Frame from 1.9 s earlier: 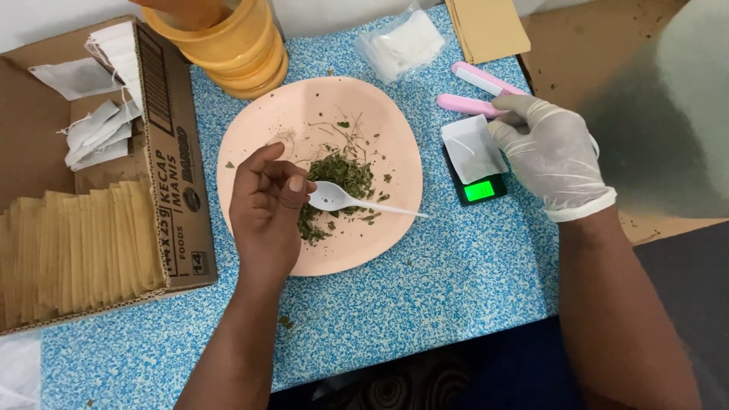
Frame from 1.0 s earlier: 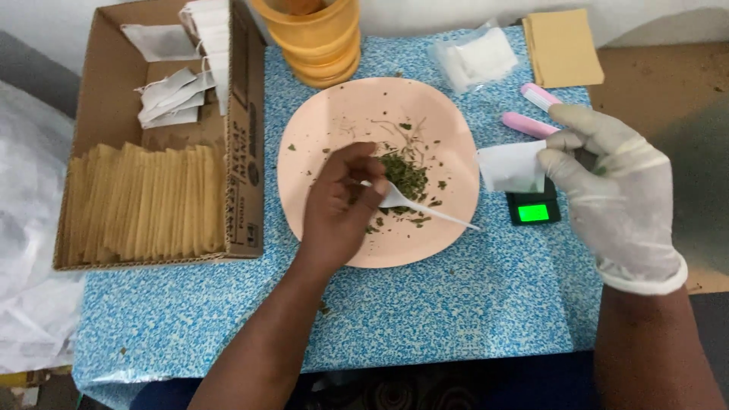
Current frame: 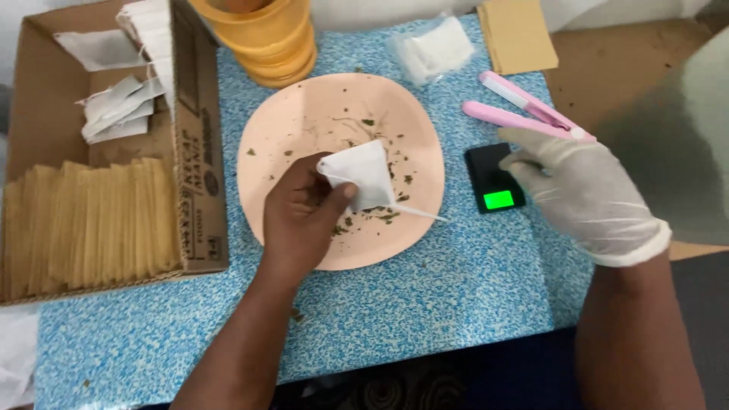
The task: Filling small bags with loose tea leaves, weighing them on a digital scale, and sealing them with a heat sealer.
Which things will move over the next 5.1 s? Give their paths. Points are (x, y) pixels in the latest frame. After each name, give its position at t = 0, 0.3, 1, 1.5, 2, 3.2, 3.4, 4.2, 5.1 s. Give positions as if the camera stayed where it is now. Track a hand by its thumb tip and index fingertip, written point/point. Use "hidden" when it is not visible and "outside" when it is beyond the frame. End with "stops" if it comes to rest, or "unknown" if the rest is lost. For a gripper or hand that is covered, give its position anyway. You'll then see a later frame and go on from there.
white tea bag: (361, 175) (359, 175) (360, 177) (359, 176) (358, 176) (366, 182) (369, 185) (470, 133) (496, 155)
right hand: (515, 164)/(464, 107) (509, 166)/(495, 138) (511, 170)/(494, 139) (511, 172)/(494, 141) (533, 187)/(522, 145) (509, 163)/(512, 130) (432, 196)/(423, 147) (483, 161)/(488, 91) (518, 174)/(516, 119)

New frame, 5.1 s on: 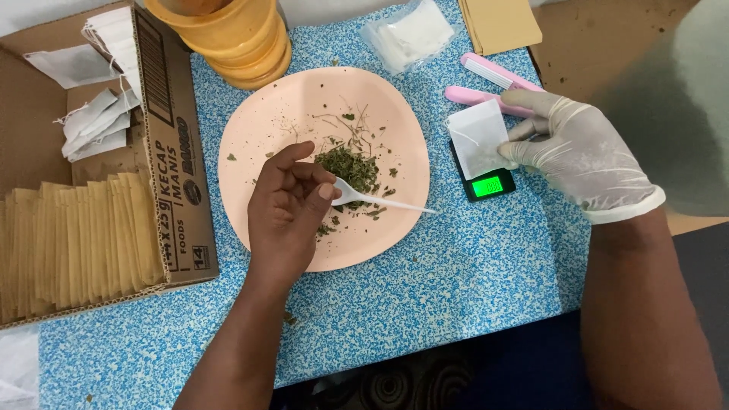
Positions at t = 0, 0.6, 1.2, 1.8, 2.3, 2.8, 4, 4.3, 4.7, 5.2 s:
white tea bag: (480, 139) (481, 144) (481, 144) (481, 144) (481, 144) (481, 144) (484, 139) (489, 135) (417, 132) (301, 161)
left hand: (328, 187)/(310, 149) (329, 186)/(311, 148) (330, 186)/(313, 148) (329, 186)/(314, 150) (330, 187)/(313, 149) (330, 189)/(315, 151) (328, 187)/(313, 149) (329, 188)/(314, 149) (341, 194)/(326, 154) (304, 173)/(298, 160)
right hand: (502, 157)/(497, 100) (525, 131)/(516, 105) (527, 131)/(517, 107) (525, 131)/(514, 108) (526, 130)/(513, 108) (526, 131)/(512, 110) (491, 146)/(498, 109) (502, 145)/(512, 83) (429, 159)/(434, 89) (363, 176)/(362, 138)

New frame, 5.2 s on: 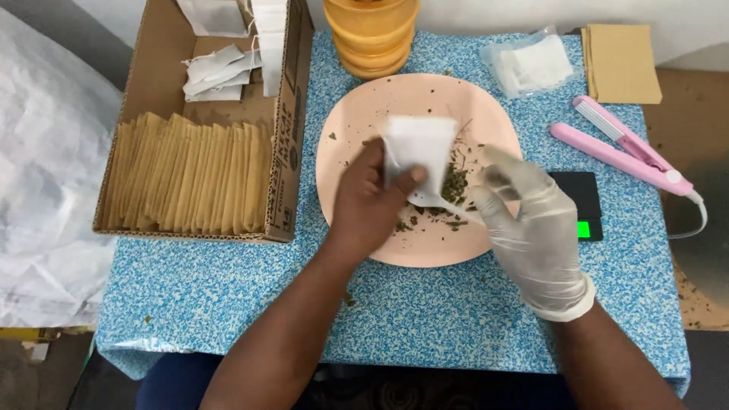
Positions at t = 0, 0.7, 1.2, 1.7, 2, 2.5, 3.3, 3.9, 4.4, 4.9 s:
white tea bag: (418, 157) (403, 150) (433, 174) (436, 182) (435, 178) (445, 177) (455, 181) (456, 181) (457, 181) (451, 169)
white plastic spoon: (445, 205) (442, 191) (498, 159) (490, 179) (492, 178) (499, 183) (501, 187) (499, 192) (498, 194) (501, 179)
left hand: (422, 170)/(412, 156) (385, 150)/(385, 156) (414, 178)/(407, 180) (421, 183)/(428, 166) (429, 191)/(427, 150) (419, 179)/(409, 144) (429, 190)/(426, 161) (429, 190)/(425, 157) (429, 189)/(427, 157) (410, 170)/(404, 150)
right hand: (474, 188)/(486, 151) (474, 202)/(470, 195) (526, 169)/(534, 159) (516, 182)/(520, 171) (518, 184)/(523, 171) (524, 190)/(529, 174) (513, 194)/(513, 180) (502, 202)/(505, 186) (500, 204)/(500, 188) (519, 196)/(518, 178)

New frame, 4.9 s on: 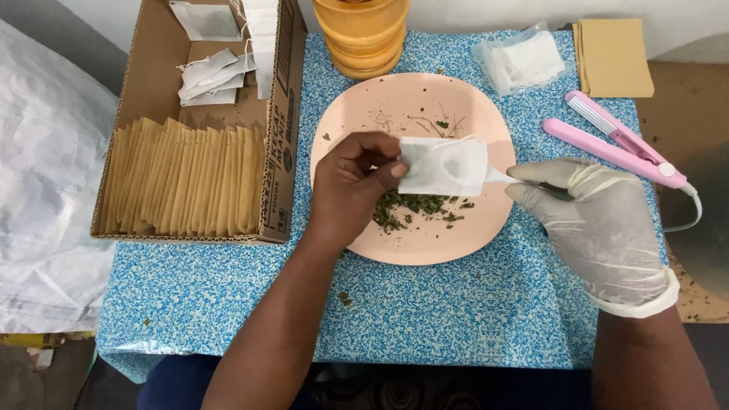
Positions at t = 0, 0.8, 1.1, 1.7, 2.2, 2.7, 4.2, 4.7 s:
white tea bag: (442, 166) (393, 153) (385, 141) (430, 176) (439, 173) (438, 176) (420, 166) (420, 166)
white plastic spoon: (491, 174) (474, 174) (432, 206) (417, 215) stops
left hand: (402, 168)/(395, 148) (377, 150)/(368, 129) (386, 153)/(370, 122) (433, 186)/(433, 164) (395, 159)/(407, 155) (420, 177)/(413, 164) (417, 177)/(402, 152) (416, 178)/(400, 152)
right hand: (510, 191)/(509, 173) (498, 190)/(499, 170) (456, 209)/(453, 197) (447, 197)/(446, 171) (462, 194)/(460, 175) (460, 198)/(462, 174) (589, 187)/(575, 159) (587, 188)/(576, 153)

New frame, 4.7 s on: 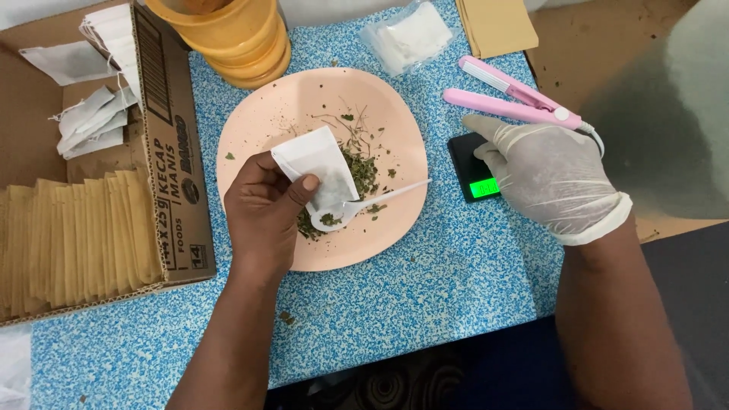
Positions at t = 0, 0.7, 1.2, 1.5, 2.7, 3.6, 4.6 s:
white tea bag: (317, 167) (317, 167) (316, 167) (317, 167) (337, 177) (481, 134) (479, 144)
left hand: (315, 181)/(294, 158) (315, 181)/(295, 157) (315, 180)/(296, 155) (316, 179)/(296, 156) (333, 189)/(317, 164) (308, 175)/(296, 144) (307, 175)/(295, 143)
right hand: (488, 150)/(472, 118) (518, 155)/(508, 120) (510, 176)/(509, 153) (506, 179)/(507, 156) (359, 205)/(354, 158) (502, 158)/(497, 126) (527, 131)/(515, 120)

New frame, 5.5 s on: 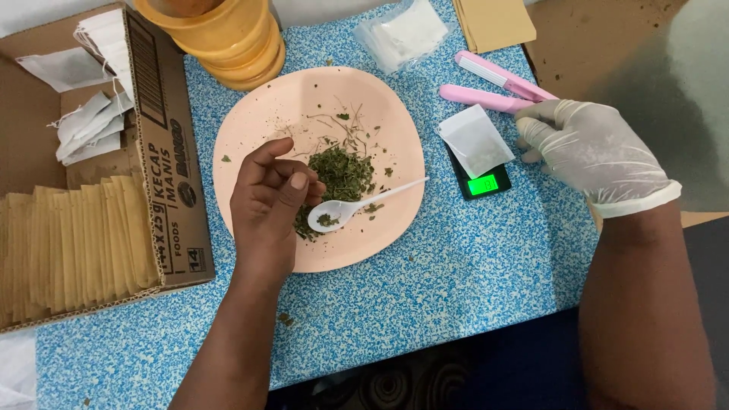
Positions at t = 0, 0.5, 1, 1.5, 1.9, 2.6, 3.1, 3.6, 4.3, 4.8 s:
right hand: (522, 123)/(511, 114) (522, 123)/(511, 115) (522, 122)/(510, 114) (520, 124)/(509, 114) (519, 125)/(507, 115) (518, 125)/(509, 114) (518, 126)/(508, 114) (514, 130)/(507, 116) (507, 137)/(501, 122) (499, 150)/(495, 124)

